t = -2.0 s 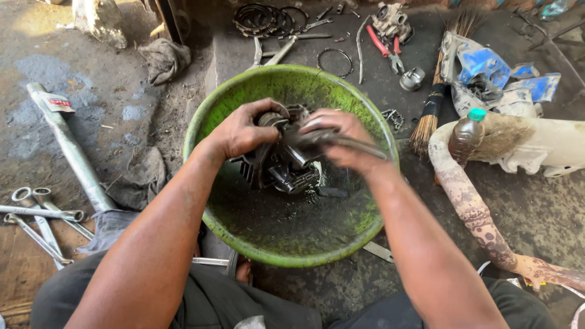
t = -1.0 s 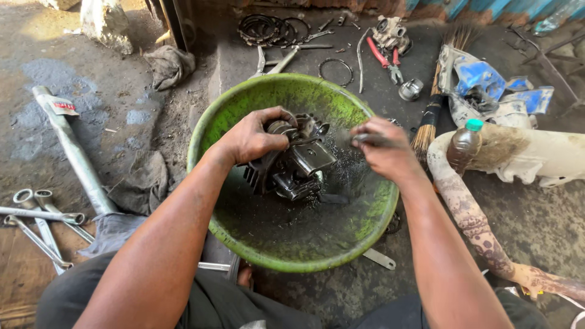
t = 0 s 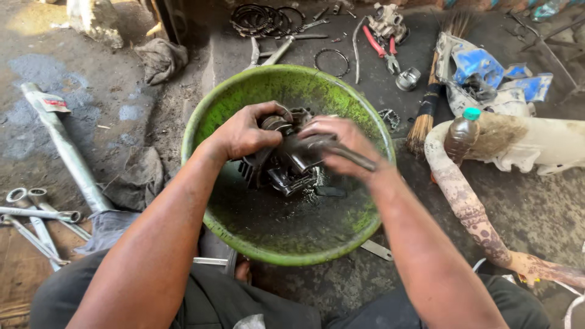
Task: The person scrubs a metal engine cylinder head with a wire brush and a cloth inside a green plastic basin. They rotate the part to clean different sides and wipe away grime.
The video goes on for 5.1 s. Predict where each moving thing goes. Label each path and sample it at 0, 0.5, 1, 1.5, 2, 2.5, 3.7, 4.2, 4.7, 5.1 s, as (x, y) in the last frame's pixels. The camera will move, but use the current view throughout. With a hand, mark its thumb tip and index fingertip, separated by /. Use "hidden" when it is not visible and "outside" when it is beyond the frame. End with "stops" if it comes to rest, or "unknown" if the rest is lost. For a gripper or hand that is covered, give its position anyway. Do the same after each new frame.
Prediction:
dark metal engine cylinder head: (279, 153) (285, 148) (282, 151) (279, 149) (280, 139) (289, 136) (289, 137) (292, 144) (300, 140) (297, 140)
dark long-handled cleaning brush: (329, 147) (334, 133) (350, 145) (358, 120) (392, 127) (343, 140) (355, 115) (334, 123) (331, 117) (347, 138)
left hand: (277, 140)/(288, 123) (279, 140)/(289, 119) (277, 139)/(286, 122) (271, 123)/(274, 106) (271, 109)/(268, 101) (282, 99)/(263, 95) (287, 100)/(258, 89) (292, 106)/(268, 97) (301, 107)/(272, 95) (293, 105)/(270, 94)
right hand: (318, 141)/(308, 137) (331, 138)/(324, 134) (349, 147)/(334, 139) (343, 133)/(348, 124) (353, 134)/(357, 129) (327, 142)/(336, 151) (335, 117)/(343, 121) (313, 117)/(320, 114) (320, 148)/(334, 143) (334, 153)/(347, 156)

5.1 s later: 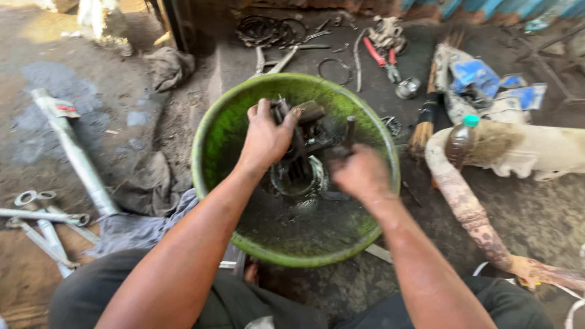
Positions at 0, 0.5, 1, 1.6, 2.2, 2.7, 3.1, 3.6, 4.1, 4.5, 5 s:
dark metal engine cylinder head: (299, 146) (280, 145) (279, 149) (276, 159) (276, 162) (272, 162) (277, 159) (277, 159) (277, 160) (278, 161) (285, 161)
dark long-handled cleaning brush: (346, 144) (356, 151) (355, 146) (323, 159) (314, 135) (299, 132) (354, 159) (352, 144) (329, 146) (333, 143) (360, 121)
left hand: (295, 113)/(273, 102) (263, 104)/(252, 103) (277, 144)/(224, 119) (275, 123)/(247, 113) (274, 120)/(252, 115) (269, 118)/(258, 114) (268, 116)/(261, 112) (277, 126)/(257, 113) (271, 124)/(253, 108) (271, 124)/(252, 109) (275, 117)/(259, 109)
right hand: (335, 159)/(347, 161) (324, 153)/(328, 150) (334, 148)/(334, 153) (304, 154)/(308, 154) (293, 137)/(299, 139) (288, 150)/(295, 158) (324, 158)/(322, 151) (324, 148)/(323, 141) (317, 151)/(315, 148) (320, 151)/(316, 141) (332, 135)/(332, 134)

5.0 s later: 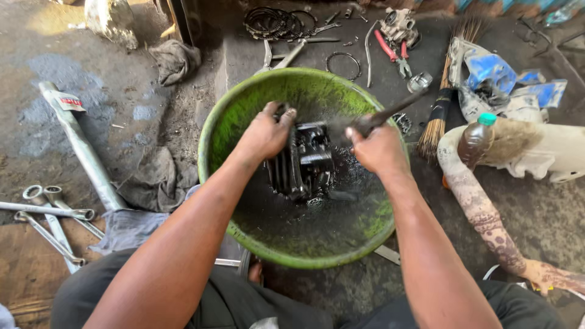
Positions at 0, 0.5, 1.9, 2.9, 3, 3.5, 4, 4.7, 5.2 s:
dark metal engine cylinder head: (299, 157) (303, 162) (304, 161) (299, 158) (301, 157) (300, 156) (298, 159) (298, 150) (294, 140)
dark long-handled cleaning brush: (379, 118) (336, 108) (358, 79) (371, 111) (373, 133) (368, 149) (374, 153) (352, 174) (372, 151)
left hand: (291, 111)/(275, 103) (300, 124)/(299, 111) (294, 113)/(288, 106) (290, 109)/(280, 103) (288, 109)/(279, 103) (286, 109)/(277, 105) (288, 112)/(280, 108) (294, 132)/(276, 123) (290, 102)/(257, 101)
right hand: (350, 132)/(349, 131) (318, 135)/(326, 135) (327, 107)/(326, 107) (336, 133)/(340, 126) (344, 154)/(350, 148) (354, 148)/(359, 154) (343, 152)/(345, 148) (327, 162)/(330, 146) (345, 157)/(342, 166)

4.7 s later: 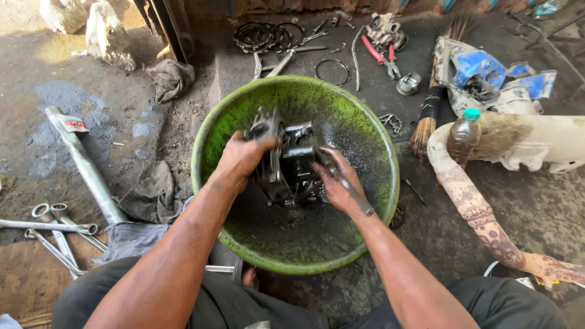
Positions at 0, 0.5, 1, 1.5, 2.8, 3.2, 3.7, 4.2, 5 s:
dark metal engine cylinder head: (284, 157) (279, 148) (277, 143) (274, 144) (285, 146) stops
dark long-handled cleaning brush: (340, 178) (359, 155) (347, 167) (344, 128) (360, 108) (356, 139) (322, 143) (330, 125) (337, 136)
left hand: (275, 140)/(261, 133) (270, 111)/(242, 113) (277, 121)/(244, 110) (287, 121)/(244, 100) (293, 123)/(253, 101) (292, 120)/(254, 101) (289, 119)/(251, 101) (291, 123)/(255, 101) (287, 117)/(247, 99)
right hand: (314, 167)/(317, 152) (333, 161)/(331, 171) (334, 166)/(338, 169) (321, 140)/(327, 139) (328, 127)/(339, 134) (327, 153)/(337, 150) (299, 158)/(303, 155) (300, 128)/(307, 128) (317, 150)/(321, 143)

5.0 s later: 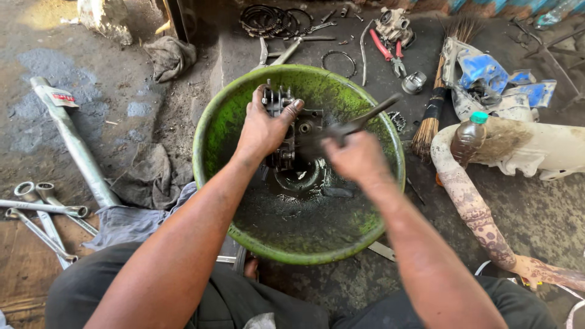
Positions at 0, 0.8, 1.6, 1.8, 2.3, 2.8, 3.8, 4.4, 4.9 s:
dark metal engine cylinder head: (292, 133) (277, 135) (279, 134) (283, 135) (284, 143) (289, 149) (286, 147) (303, 151) (308, 156)
dark long-handled cleaning brush: (347, 128) (364, 134) (343, 133) (372, 136) (396, 131) (372, 133) (365, 153) (376, 166) (376, 166)
flat silver scraper blade: (382, 250) (382, 250) (382, 250) (382, 250) (382, 250) (382, 250) (382, 250) (388, 259) (424, 196)
left hand: (300, 106)/(258, 86) (275, 126)/(266, 93) (276, 123)/(266, 89) (280, 127)/(265, 90) (271, 148)/(276, 106) (279, 150)/(288, 108) (276, 147)/(283, 103) (296, 140)/(298, 104) (310, 145)/(294, 114)
right hand: (327, 141)/(330, 134) (331, 144)/(341, 151) (320, 139)/(326, 141) (338, 148)/(353, 162) (357, 138)/(361, 140) (346, 138)/(347, 138) (347, 158)/(363, 165) (365, 243)/(364, 236) (422, 220)/(426, 203)

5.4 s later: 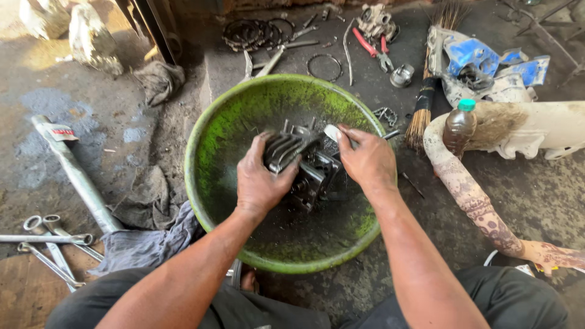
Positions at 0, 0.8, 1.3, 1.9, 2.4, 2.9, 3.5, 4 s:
dark metal engine cylinder head: (300, 166) (305, 176) (304, 183) (305, 172) (306, 170) (306, 170) (310, 171) (313, 178)
flat silver scraper blade: (338, 136) (323, 135) (329, 148) (332, 171) (348, 191) (345, 193) (351, 191) (342, 168)
left hand: (298, 158)/(277, 134) (313, 142)/(284, 136) (300, 146)/(310, 137) (294, 152)/(297, 125) (296, 148)/(303, 129) (293, 150)/(302, 125) (298, 150)/(304, 130) (302, 154)/(313, 134)
right hand: (339, 133)/(340, 127) (317, 135)/(319, 127) (328, 146)/(333, 140) (343, 190)/(337, 173) (351, 210)/(349, 202) (341, 206)/(340, 194) (348, 206)/(347, 199) (342, 179)/(345, 163)

